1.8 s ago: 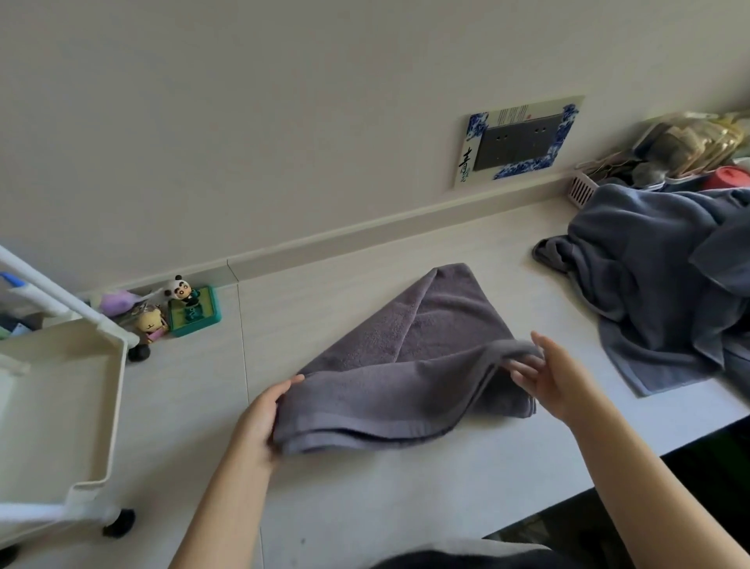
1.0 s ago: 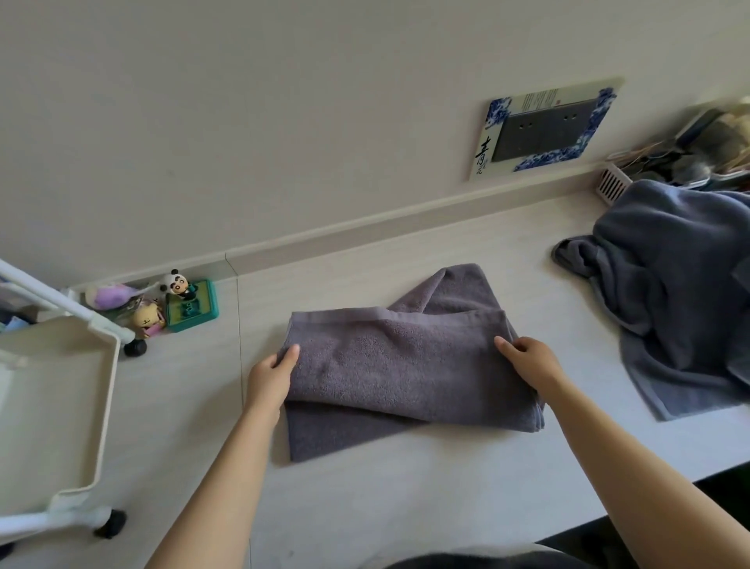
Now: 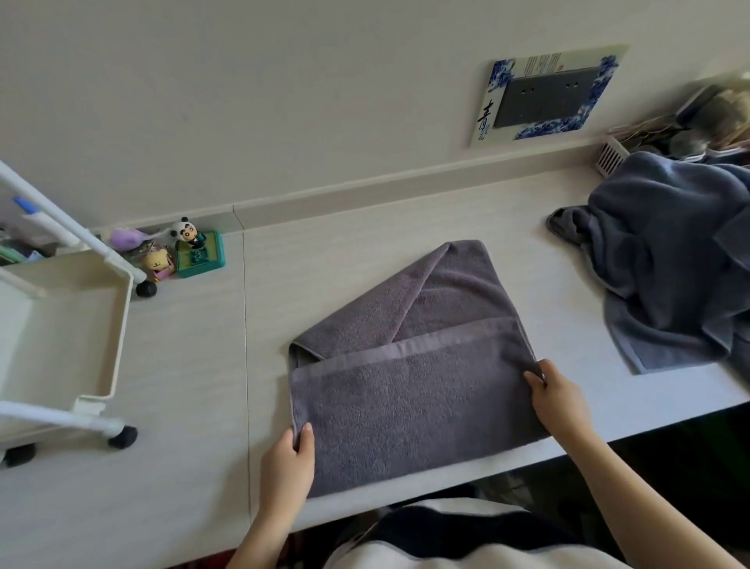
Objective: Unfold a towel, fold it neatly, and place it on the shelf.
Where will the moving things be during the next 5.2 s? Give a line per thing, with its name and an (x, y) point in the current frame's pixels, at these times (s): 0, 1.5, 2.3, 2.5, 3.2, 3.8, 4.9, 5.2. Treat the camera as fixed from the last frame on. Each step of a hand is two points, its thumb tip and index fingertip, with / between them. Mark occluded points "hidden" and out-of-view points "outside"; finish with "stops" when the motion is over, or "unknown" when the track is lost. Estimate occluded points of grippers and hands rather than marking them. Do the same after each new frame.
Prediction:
purple-grey towel: (412, 378) (410, 361) (412, 360) (414, 356) (405, 372) (410, 375) (406, 383) (401, 381)
left hand: (305, 422)/(300, 454) (310, 403)/(292, 396) (335, 310)/(323, 331) (341, 273)/(342, 283) (339, 375)/(321, 376) (301, 368)/(298, 364) (302, 402)/(289, 392) (301, 386)/(282, 373)
right hand: (528, 370)/(531, 378) (527, 371)/(536, 351) (433, 364)/(438, 350) (429, 365)/(437, 352) (491, 292)/(514, 283) (535, 315)/(528, 302) (529, 392)/(521, 365) (519, 386)/(516, 354)

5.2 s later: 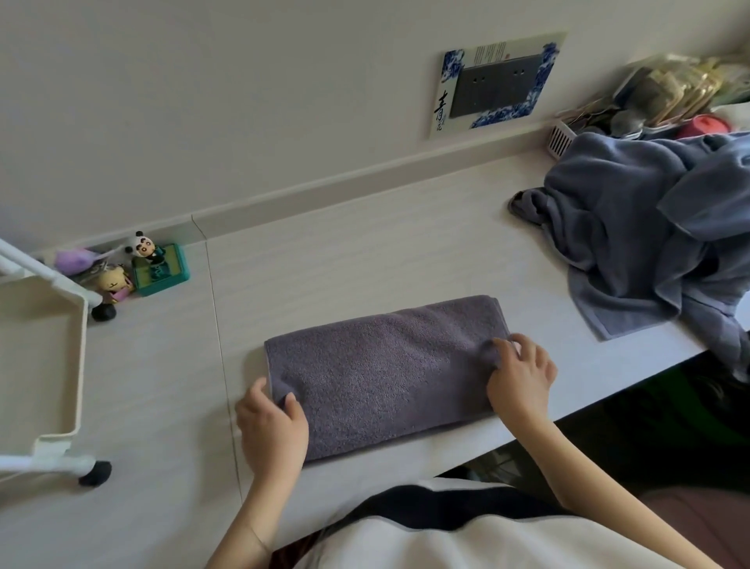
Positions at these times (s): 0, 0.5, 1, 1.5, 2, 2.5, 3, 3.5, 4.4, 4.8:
purple-grey towel: (387, 375) (397, 372) (398, 374) (409, 363) (478, 351) (473, 347) (469, 352) (462, 355) (405, 358) (249, 350)
left hand: (286, 394)/(265, 384) (360, 367)/(340, 336) (307, 382)/(262, 376) (340, 342)/(321, 337) (495, 302)/(478, 285) (511, 326)/(508, 315) (469, 346)/(440, 316) (464, 346)/(441, 314) (378, 359)/(372, 367) (203, 375)/(197, 380)
right hand: (500, 366)/(494, 336) (430, 333)/(432, 306) (419, 336)/(418, 309) (392, 342)/(387, 325) (544, 323)/(516, 327) (531, 315)/(508, 334) (503, 348)/(505, 323) (480, 334)/(476, 306) (426, 340)/(422, 337) (269, 338)/(263, 310)

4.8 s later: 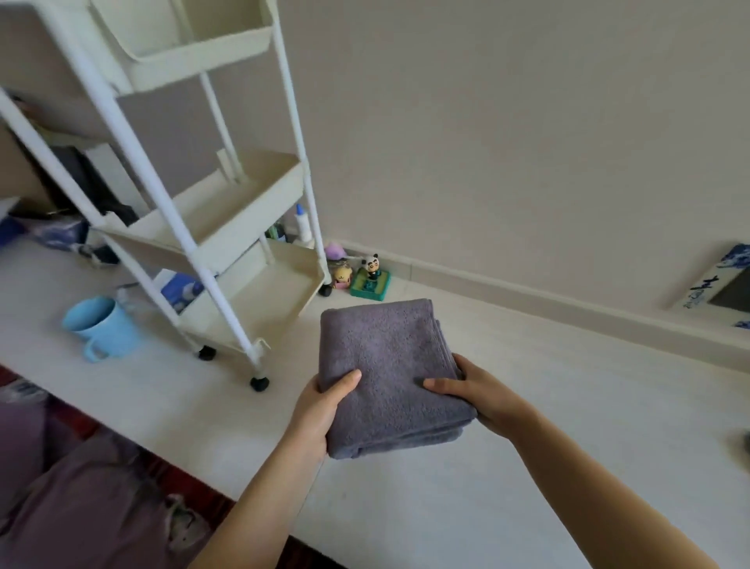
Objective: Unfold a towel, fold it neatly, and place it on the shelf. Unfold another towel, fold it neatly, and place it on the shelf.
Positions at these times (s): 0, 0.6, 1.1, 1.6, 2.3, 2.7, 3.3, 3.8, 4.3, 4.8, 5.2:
purple-grey towel: (390, 375) (302, 292) (288, 302) (286, 298) (266, 288) stops
blue-grey towel: outside outside outside outside outside outside outside hidden hidden outside (491, 516)
purple-grey towel: outside outside outside outside outside outside outside outside outside outside (679, 488)
left hand: (358, 369)/(349, 370) (275, 287)/(266, 301) (262, 299)/(222, 296) (285, 288)/(264, 282) (470, 340)/(456, 327) (717, 454)/(693, 449) outside outside outside (670, 417)/(671, 416) (487, 335)/(499, 333)
right hand: (417, 377)/(419, 354) (336, 265)/(338, 264) (308, 271)/(317, 275) (311, 272)/(326, 270) (528, 360)/(523, 350) outside outside outside outside (679, 407)/(677, 440) (506, 303)/(485, 330)

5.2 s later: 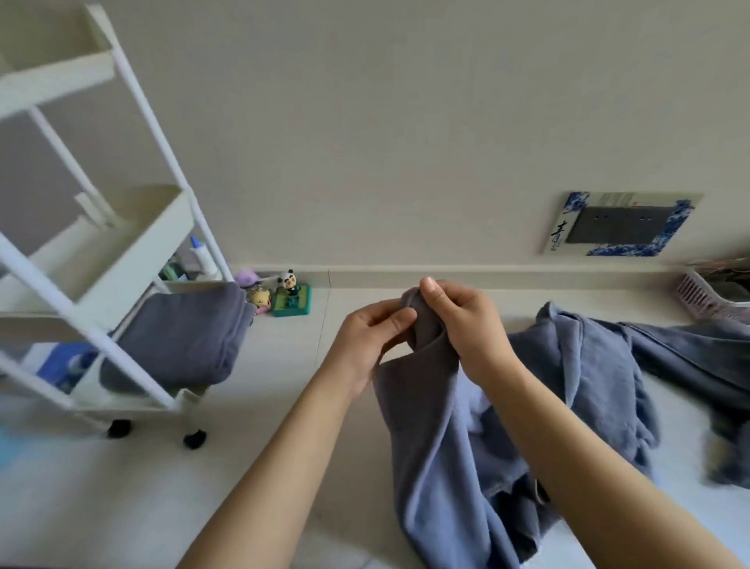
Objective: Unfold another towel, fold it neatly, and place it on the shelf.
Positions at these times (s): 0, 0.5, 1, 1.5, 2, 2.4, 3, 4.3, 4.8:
blue-grey towel: (451, 452) (445, 341) (449, 284) (415, 366) (422, 361) (476, 336) (462, 340) (452, 386) (419, 360)
purple-grey towel: (586, 393) hidden hidden hidden hidden hidden hidden (442, 484) (442, 484)
left hand: (414, 313)/(423, 308) (381, 239)/(392, 259) (396, 170)/(402, 197) (454, 251)/(457, 271) (427, 280)/(419, 297) (410, 257)/(420, 283) (399, 242)/(386, 261) (308, 385)/(297, 391) (274, 269)/(270, 267)
right hand: (421, 280)/(410, 308) (508, 176)/(507, 218) (640, 133)/(626, 174) (456, 248)/(433, 256) (511, 201)/(495, 240) (668, 148)/(611, 188) (591, 223)/(574, 250) (390, 381)/(394, 374) (413, 372)/(413, 377)

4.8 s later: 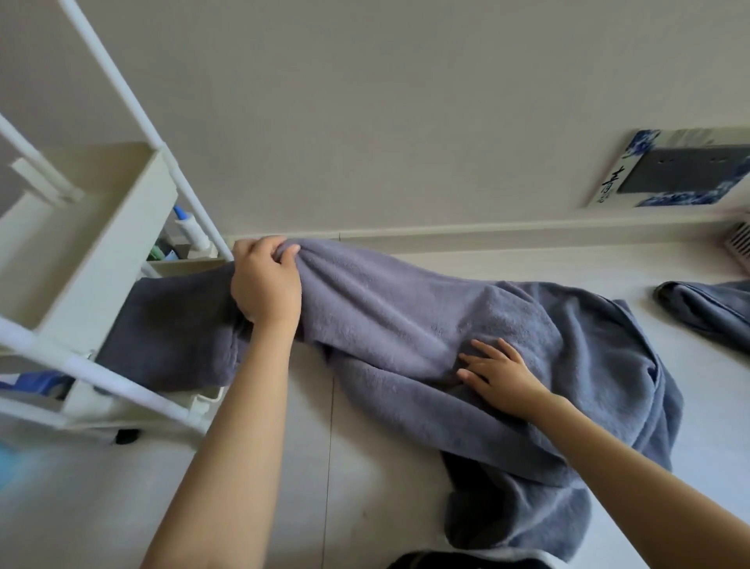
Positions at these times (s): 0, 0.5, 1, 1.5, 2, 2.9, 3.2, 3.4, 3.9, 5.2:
blue-grey towel: (475, 352) (466, 363) (472, 367) (464, 354) (419, 331) (419, 331) (419, 331) (419, 331) (537, 366) (573, 357)
purple-grey towel: (513, 510) (513, 510) (513, 510) (513, 510) (547, 463) outside outside outside outside outside
left hand: (288, 246)/(281, 244) (419, 369)/(415, 365) (521, 449)/(510, 441) (501, 354)/(481, 346) (562, 414)/(526, 393) outside outside outside (675, 331)/(659, 339) (692, 236)/(708, 247)
right hand: (466, 364)/(451, 358) (513, 376)/(502, 377) (593, 455)/(612, 454) (570, 377)/(580, 365) (577, 415)/(572, 405) outside outside outside outside outside/(738, 385)

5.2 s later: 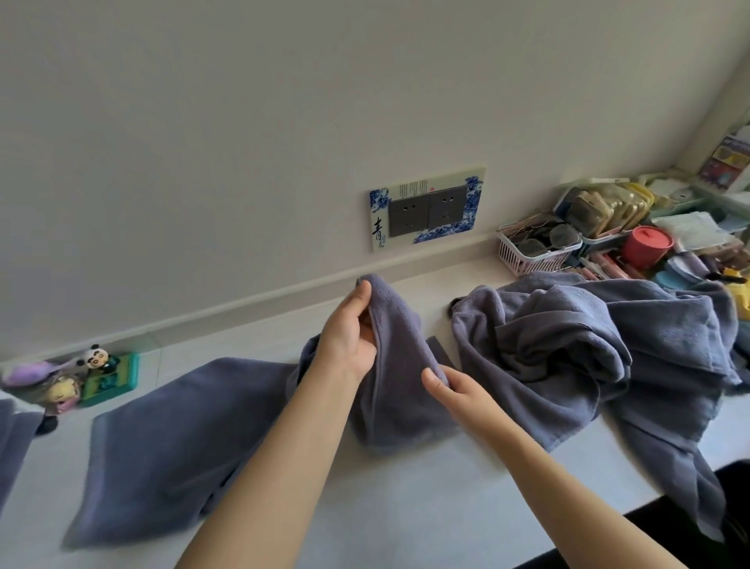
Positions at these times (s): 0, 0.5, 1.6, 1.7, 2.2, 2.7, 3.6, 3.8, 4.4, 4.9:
blue-grey towel: (275, 417) (438, 391) (532, 359) (533, 352) (591, 303) (648, 322) (476, 376) (431, 390) (398, 427) (404, 421)
left hand: (368, 282)/(381, 288) (450, 232)/(454, 234) (597, 179)/(597, 184) (595, 164)/(599, 166) (562, 83)/(566, 88) (658, 166)/(655, 183) (399, 363)/(417, 364) (342, 411)/(342, 405) (322, 471)/(302, 507) (312, 466)/(290, 436)
right hand: (420, 364)/(431, 396) (566, 247)/(547, 281) (555, 283)/(570, 275) (555, 284)/(565, 296) outside/(708, 273) outside (502, 346)/(496, 342) (448, 387)/(444, 373) (398, 430)/(416, 446) (395, 434)/(419, 429)

